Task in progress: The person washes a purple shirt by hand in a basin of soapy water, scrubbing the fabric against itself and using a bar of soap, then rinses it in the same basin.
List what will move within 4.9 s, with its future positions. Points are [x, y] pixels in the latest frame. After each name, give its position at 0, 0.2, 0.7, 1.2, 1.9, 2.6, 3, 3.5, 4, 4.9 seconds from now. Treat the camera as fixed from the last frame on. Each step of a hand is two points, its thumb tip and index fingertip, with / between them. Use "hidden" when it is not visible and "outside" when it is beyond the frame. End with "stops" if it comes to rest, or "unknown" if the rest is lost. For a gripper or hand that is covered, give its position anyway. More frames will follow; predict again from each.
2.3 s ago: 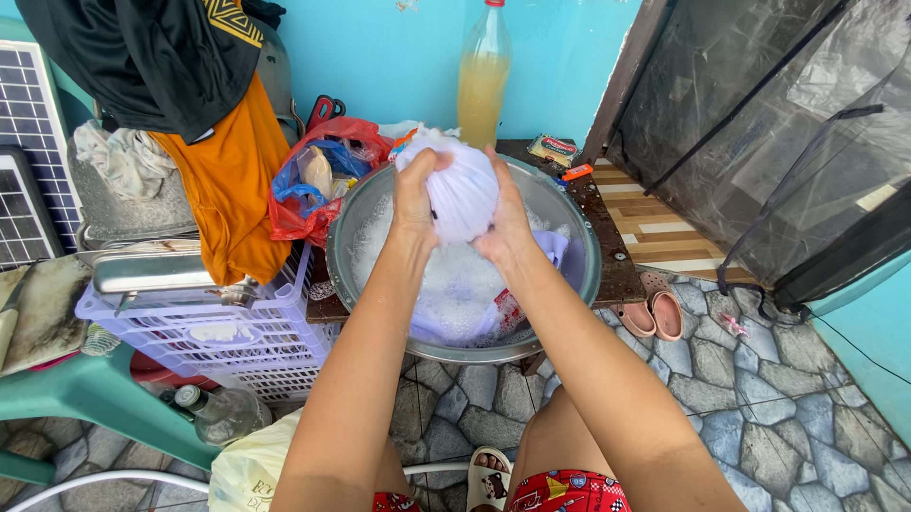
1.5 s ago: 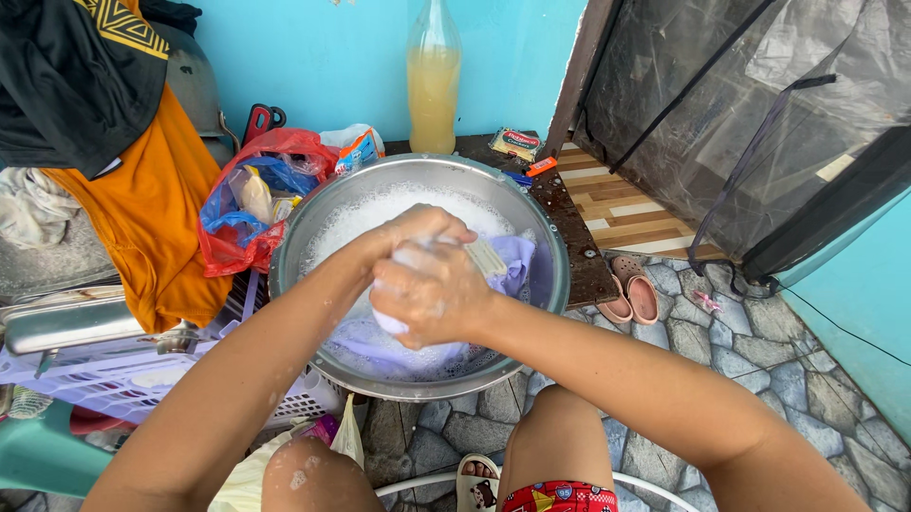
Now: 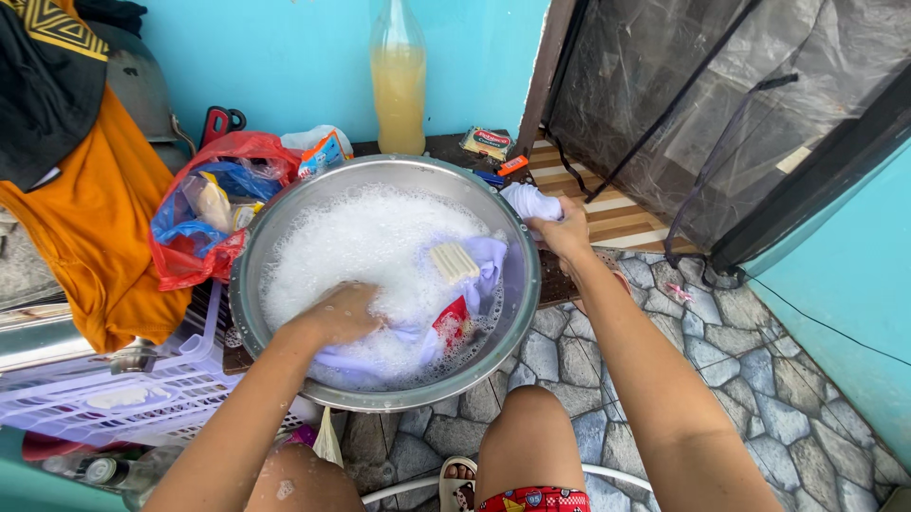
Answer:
purple shirt with red logo: [427, 320] [423, 317] [386, 300] [401, 303] [339, 244] [346, 263] [380, 242] [407, 206] [367, 236] [379, 278]
cream soap-bar-shaped scrub brush: [453, 262] [453, 262] [448, 251] [460, 210] [466, 260] [491, 223] [502, 271] [566, 156] [489, 189] [358, 181]
left hand: [385, 323]/[378, 286] [382, 298]/[371, 283] [341, 237]/[330, 221] [356, 315]/[366, 261] [315, 135]/[318, 104] [427, 301]/[434, 292] [368, 103]/[367, 115] [295, 67]/[307, 88] [320, 183]/[355, 172] [368, 180]/[390, 174]
right hand: [526, 221]/[537, 210] [535, 211]/[547, 198] [449, 257]/[432, 212] [453, 224]/[457, 192] [464, 291]/[457, 254] [486, 187]/[483, 197] [461, 271]/[465, 261] [517, 104]/[517, 116] [442, 150]/[446, 162] [350, 180]/[345, 161]

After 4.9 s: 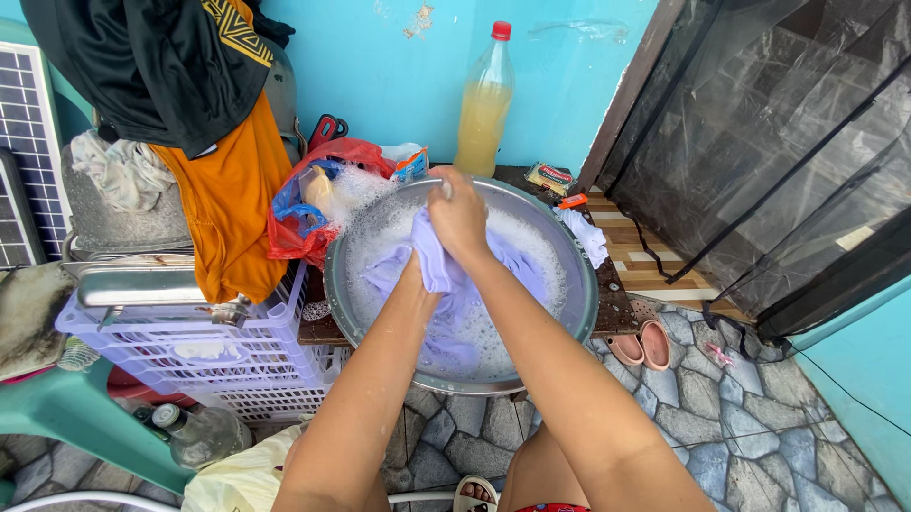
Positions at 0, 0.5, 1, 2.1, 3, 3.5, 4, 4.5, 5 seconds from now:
purple shirt with red logo: [448, 277] [443, 271] [464, 268] [437, 275] [498, 233] [517, 172] [451, 304] [458, 253] [444, 281]
cream soap-bar-shaped scrub brush: [446, 189] [499, 176] hidden [437, 194] [602, 189] [709, 104] [453, 178] [512, 177] hidden
left hand: [447, 191]/[467, 188] [451, 218]/[476, 195] [475, 210]/[498, 196] [431, 197]/[464, 186] [499, 220]/[485, 230] [472, 52]/[487, 56] [437, 185]/[466, 181] [433, 191]/[463, 190] [433, 198]/[463, 199]
right hand: [437, 188]/[434, 171] [485, 170]/[485, 140] [509, 167]/[514, 156] [424, 188]/[421, 171] [591, 137]/[578, 128] [720, 37]/[710, 41] [437, 185]/[437, 171] [494, 172]/[490, 157] [449, 214]/[441, 195]

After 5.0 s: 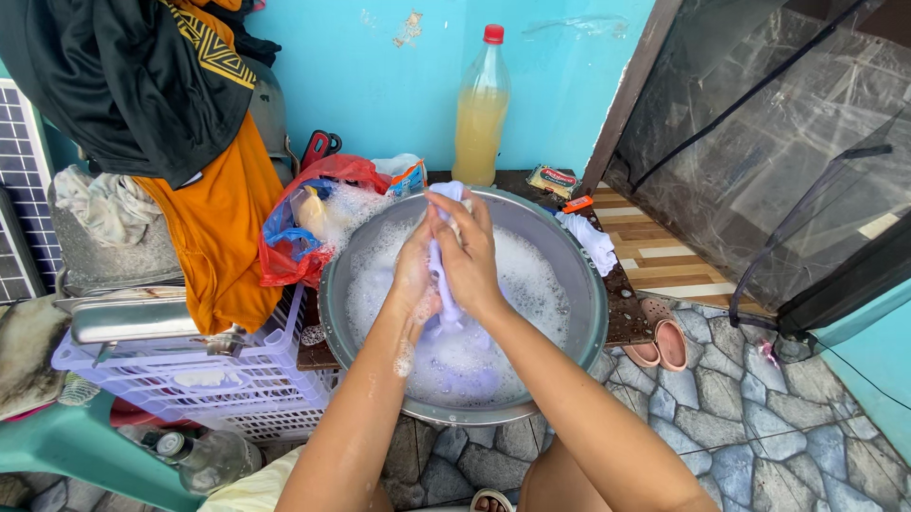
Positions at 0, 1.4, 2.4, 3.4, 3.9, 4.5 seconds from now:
purple shirt with red logo: [447, 292] [483, 229] [476, 302] [458, 283] [467, 299] [474, 180]
cream soap-bar-shaped scrub brush: hidden [616, 199] hidden [549, 300] hidden hidden
left hand: [430, 206]/[462, 205] [378, 188]/[363, 201] [434, 216]/[463, 221] [442, 194]/[472, 183] [464, 209]/[482, 199] [500, 69]/[511, 78]
right hand: [448, 222]/[439, 203] [584, 144]/[585, 144] [430, 251]/[438, 219] [511, 321]/[518, 327] [492, 175]/[471, 166] [579, 198]/[582, 198]

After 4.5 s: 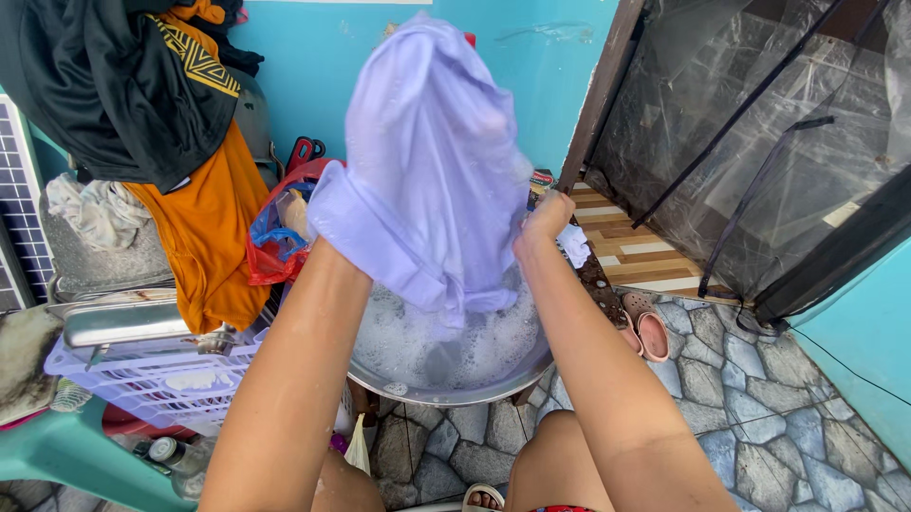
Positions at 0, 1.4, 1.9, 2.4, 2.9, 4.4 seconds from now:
purple shirt with red logo: [427, 171] [455, 292] [401, 290] [402, 282] [417, 259] [467, 240]
cream soap-bar-shaped scrub brush: hidden [402, 254] [604, 246] [581, 296] stops
left hand: [442, 67]/[455, 76] [388, 215]/[413, 217] [354, 226]/[373, 235] [365, 231]/[390, 239] [358, 206]/[396, 212] [465, 231]/[472, 231]
right hand: [544, 195]/[547, 195] [382, 266]/[379, 237] [622, 224]/[627, 237] [469, 263]/[497, 211] [496, 166]/[470, 158] [489, 119]/[478, 120]

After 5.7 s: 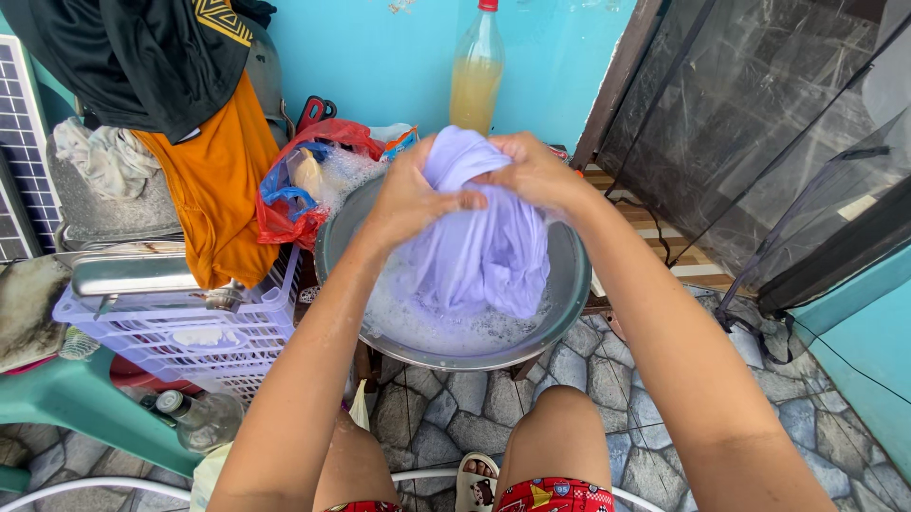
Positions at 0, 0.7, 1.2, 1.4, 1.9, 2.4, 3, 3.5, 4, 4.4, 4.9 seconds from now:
purple shirt with red logo: [477, 235] [469, 259] [456, 259] [473, 234] [503, 268] [478, 275] [492, 235] [469, 286] [454, 264] [499, 231] [479, 281]
left hand: [479, 200]/[466, 156] [447, 160]/[460, 164] [474, 119]/[456, 146] [493, 207]/[444, 155] [448, 139]/[458, 154] [442, 157]/[464, 173] [431, 210]/[415, 194] [438, 168]/[458, 167] [445, 122]/[451, 141] [486, 215]/[485, 208] [465, 177]/[481, 181]
right hand: [474, 177]/[461, 162] [445, 111]/[452, 132] [453, 193]/[468, 135] [478, 129]/[476, 125] [434, 168]/[444, 171] [446, 158]/[463, 186] [522, 166]/[517, 165] [430, 142]/[436, 171] [426, 198]/[457, 163] [501, 112]/[503, 109] [488, 122]/[483, 156]

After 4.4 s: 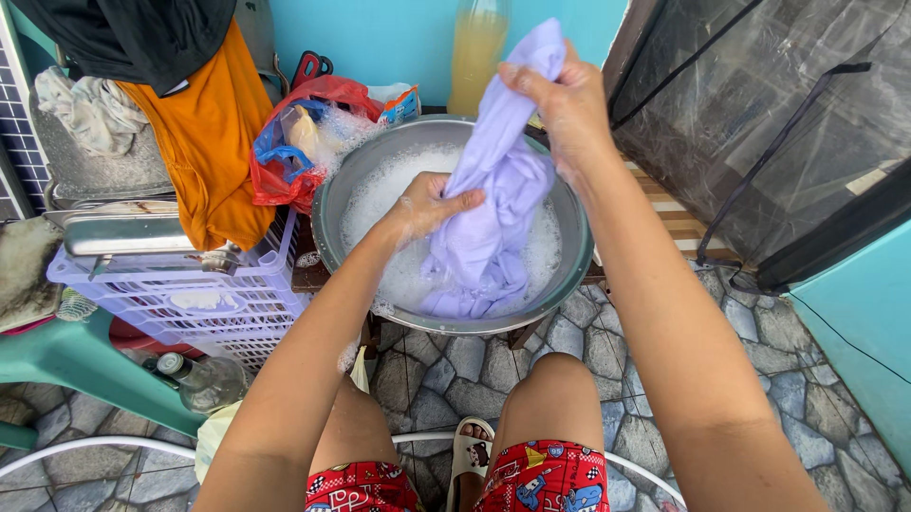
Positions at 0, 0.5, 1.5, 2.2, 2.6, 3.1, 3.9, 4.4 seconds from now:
purple shirt with red logo: [495, 199] [475, 252] [495, 135] [466, 241] [464, 237] [462, 234] [469, 223] [474, 241]
left hand: [482, 183]/[480, 176] [459, 144]/[476, 148] [406, 56]/[394, 45] [462, 235]/[456, 185] [459, 251]/[441, 206] [458, 234]/[429, 220] [450, 97]/[467, 114] [463, 130]/[474, 145]
right hand: [497, 70]/[499, 67] [482, 82]/[478, 120] outside [484, 244]/[502, 184] [486, 240]/[490, 179] [490, 225]/[509, 172] [464, 136]/[478, 144] [493, 123]/[491, 142]

